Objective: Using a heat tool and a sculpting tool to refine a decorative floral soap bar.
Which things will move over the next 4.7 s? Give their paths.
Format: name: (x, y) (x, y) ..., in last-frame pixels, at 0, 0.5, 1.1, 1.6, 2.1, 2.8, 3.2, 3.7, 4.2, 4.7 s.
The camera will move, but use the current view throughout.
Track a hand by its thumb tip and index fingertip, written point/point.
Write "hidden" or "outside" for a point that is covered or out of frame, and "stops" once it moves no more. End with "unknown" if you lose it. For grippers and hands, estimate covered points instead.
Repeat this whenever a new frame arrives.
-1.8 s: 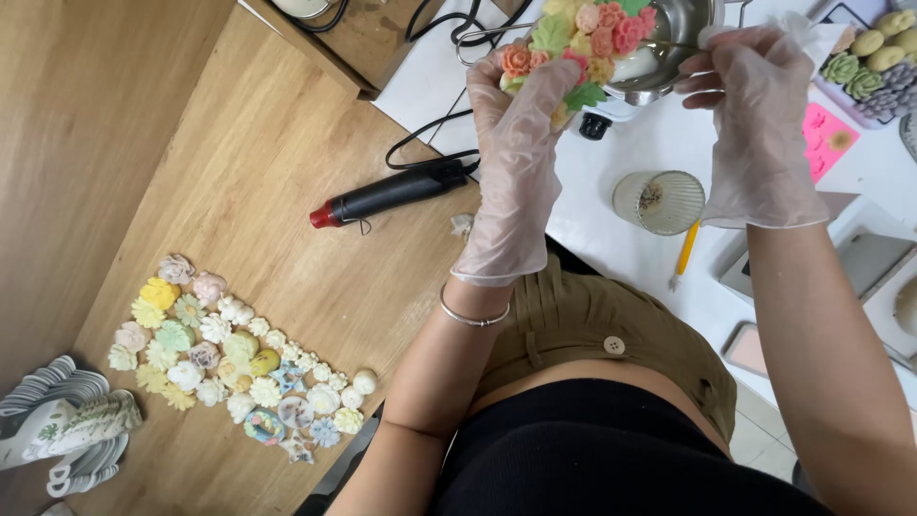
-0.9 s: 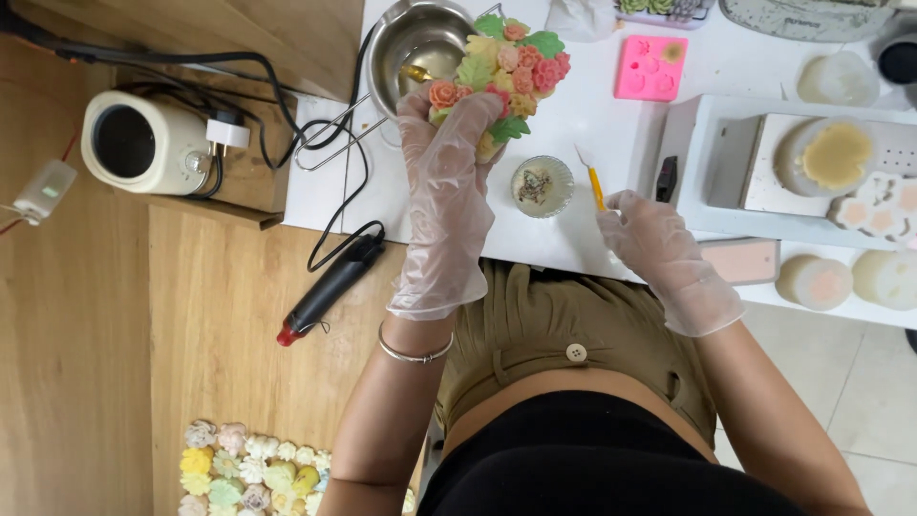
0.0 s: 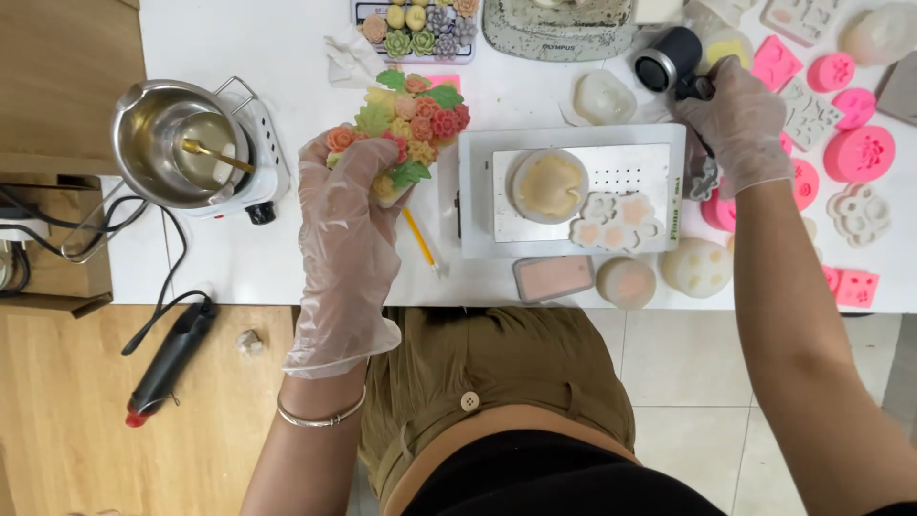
floral soap bar: (398, 129) (515, 91) (548, 101) (534, 110) (531, 118) (545, 121) (545, 119) (543, 126) (557, 127) (554, 128)
dark handheld blower with silver rim: (678, 75) (773, 37) (668, 43) (638, 66) (642, 87) (660, 126) (655, 145) (653, 158) (685, 157) (666, 171)
left hand: (374, 150)/(349, 127) (501, 107)/(462, 84) (540, 113)/(502, 90) (532, 118)/(493, 91) (531, 121)/(485, 95) (556, 150)/(572, 132) (561, 151)/(576, 134) (553, 135)/(554, 124) (558, 132)/(519, 120) (566, 136)/(527, 121)
right hand: (675, 113)/(709, 91) (766, 78)/(804, 28) (705, 105)/(730, 57) (702, 129)/(720, 90) (688, 144)/(702, 107) (670, 172)/(714, 164) (661, 174)/(709, 171) (651, 191)/(704, 187) (679, 188)/(727, 193) (670, 195)/(716, 198)

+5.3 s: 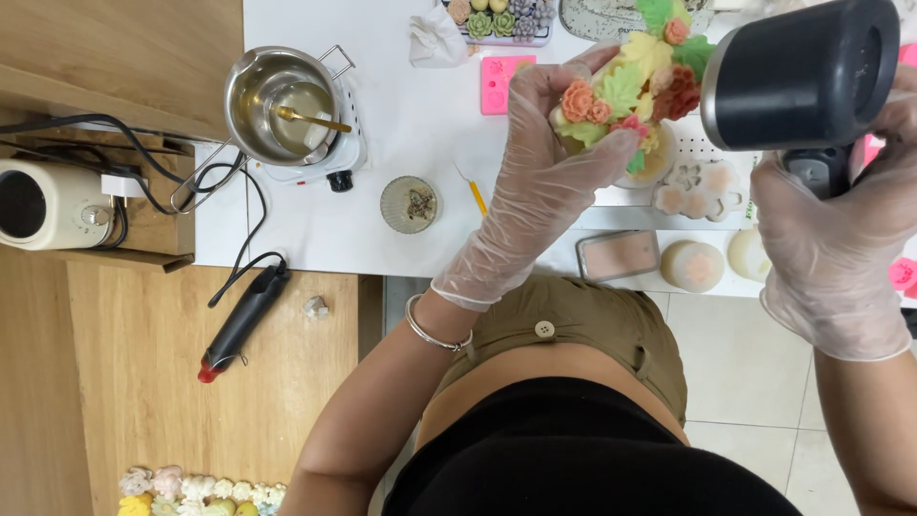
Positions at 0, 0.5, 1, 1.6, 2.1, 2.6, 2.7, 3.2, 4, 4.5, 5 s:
floral soap bar: (633, 86) (633, 86) (651, 79) (638, 85) (639, 84) (641, 87) (641, 86) (635, 89) (633, 93) (636, 95) (645, 100)
dark handheld blower with silver rim: (802, 92) (779, 114) (816, 160) (692, 242) (705, 234) (723, 219) (720, 220) (711, 221) (696, 218) (695, 215) (708, 207)
left hand: (629, 138)/(582, 95) (636, 138)/(590, 94) (633, 120)/(594, 90) (629, 115)/(581, 89) (626, 115)/(583, 91) (630, 115)/(587, 90) (633, 115)/(589, 91) (624, 116)/(581, 93) (624, 116)/(579, 94) (629, 120)/(579, 98) (637, 127)/(592, 102)
right hand: (788, 175)/(810, 138) (763, 173)/(811, 151) (743, 153)/(788, 131) (690, 234)/(754, 230) (699, 224)/(771, 218) (701, 217)/(778, 203) (699, 217)/(774, 201) (702, 215)/(774, 212) (703, 194)/(761, 196) (700, 193)/(763, 185) (685, 206)/(776, 177)

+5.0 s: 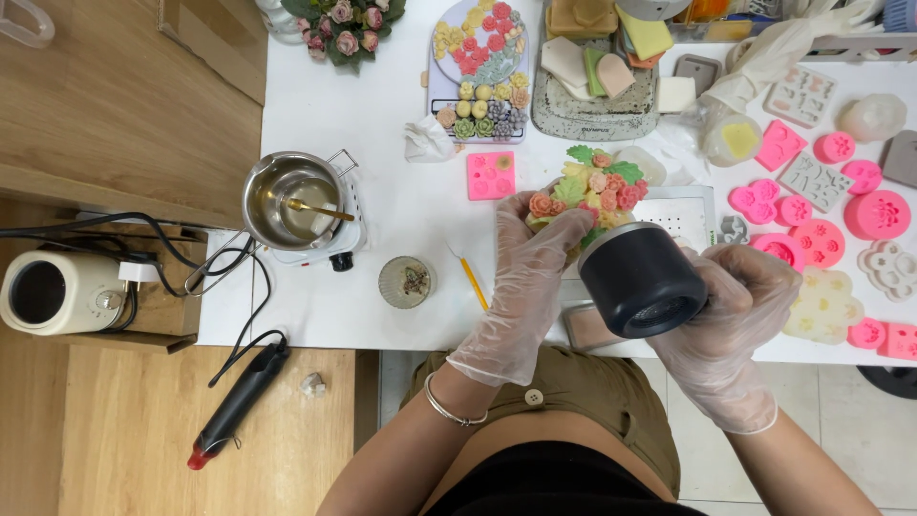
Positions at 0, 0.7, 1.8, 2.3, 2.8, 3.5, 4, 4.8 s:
dark handheld blower with silver rim: (645, 281) (658, 278) (645, 307) (660, 297) (718, 257) (709, 263) (659, 294) (655, 283)
left hand: (583, 215)/(548, 194) (581, 209)/(547, 192) (574, 209)/(540, 192) (578, 218)/(545, 191) (600, 247)/(547, 204) (610, 257)/(555, 209) (585, 231)/(547, 178) (601, 241)/(554, 190)
right hand: (629, 279)/(689, 257) (640, 281)/(707, 261) (632, 297)/(684, 282) (654, 283)/(700, 283) (680, 263)/(741, 247) (679, 272)/(731, 255) (653, 280)/(694, 268) (651, 277)/(680, 261)

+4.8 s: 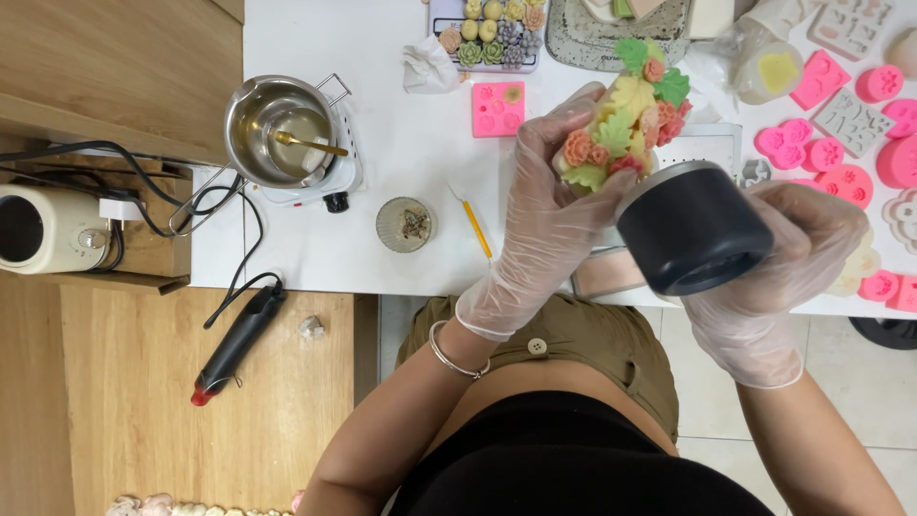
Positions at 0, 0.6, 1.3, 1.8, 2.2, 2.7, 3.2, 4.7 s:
dark handheld blower with silver rim: (695, 229) (701, 241) (668, 247) (716, 219) (718, 221) (694, 245) (684, 257) (690, 225)
left hand: (637, 180)/(587, 117) (650, 183)/(600, 123) (599, 137)/(576, 116) (606, 144)/(578, 116) (629, 175)/(602, 116) (632, 180)/(598, 120) (611, 166)/(583, 107) (593, 142)/(590, 109)
right hand: (689, 222)/(732, 204) (697, 225)/(741, 208) (665, 232)/(707, 207) (688, 208)/(753, 203) (695, 205)/(764, 196) (687, 220)/(740, 206) (682, 222)/(735, 207) (667, 205)/(733, 195)

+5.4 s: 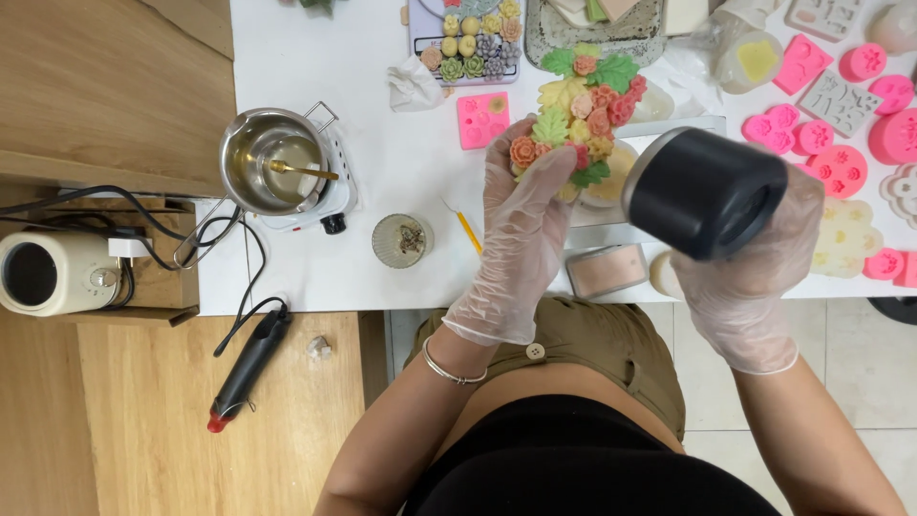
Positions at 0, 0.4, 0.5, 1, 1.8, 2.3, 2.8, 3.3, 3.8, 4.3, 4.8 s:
floral soap bar: (577, 118) (594, 121) (602, 124) (627, 128) (619, 155) (607, 129) (632, 117) (661, 112) (673, 114) (590, 116) (554, 158)
dark handheld blower with silver rim: (705, 195) (730, 188) (731, 199) (752, 194) (707, 191) (753, 172) (745, 156) (761, 154) (767, 163) (776, 117) (719, 90)
left hand: (557, 157)/(530, 119) (570, 155)/(545, 122) (579, 156)/(554, 122) (593, 162)/(573, 132) (593, 162)/(580, 129) (570, 123)/(586, 102) (590, 111)/(612, 88) (604, 103)/(636, 79) (616, 103)/(652, 80) (572, 142)/(566, 96) (505, 163)/(535, 142)
right hand: (675, 212)/(737, 167) (704, 203)/(755, 169) (708, 210)/(764, 179) (713, 214)/(766, 179) (721, 217)/(752, 163) (729, 194)/(793, 154) (731, 167)/(794, 135) (758, 170)/(818, 138) (763, 182)/(824, 142) (766, 140)/(777, 115) (703, 125)/(706, 110)

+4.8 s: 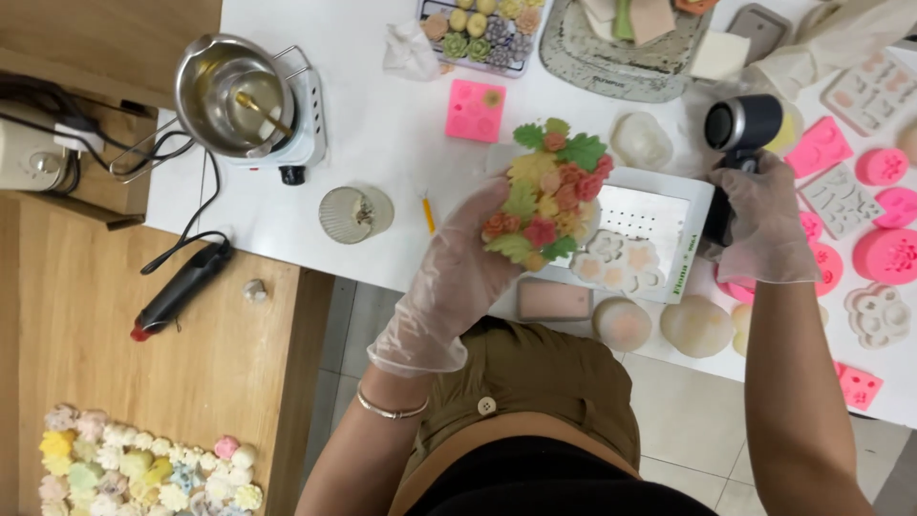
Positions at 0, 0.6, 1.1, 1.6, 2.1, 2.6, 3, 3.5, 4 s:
floral soap bar: (547, 192) (423, 191) (216, 244) (225, 190) (273, 168) (278, 168) (283, 172) stops
dark handheld blower with silver rim: (739, 140) (751, 133) (631, 146) stops
yellow sculpting tool: (428, 215) (428, 215) (428, 215) (429, 228) (431, 249) (409, 231) (410, 232) (359, 247) (392, 234)
left hand: (492, 186)/(531, 167) (392, 220)/(408, 169) (197, 265)/(207, 220) (161, 261)/(239, 169) (266, 202)/(274, 136) (283, 204)/(272, 136) (286, 209)/(275, 138) (291, 210)/(280, 141) (280, 211)/(280, 145)
right hand: (714, 176)/(721, 161) (715, 166)/(724, 157) (532, 188)/(534, 172) (438, 227)/(451, 216) (460, 245)/(457, 246) (435, 222)/(432, 239) (417, 224)/(441, 269) (359, 246)/(392, 250) (405, 244)/(417, 229)

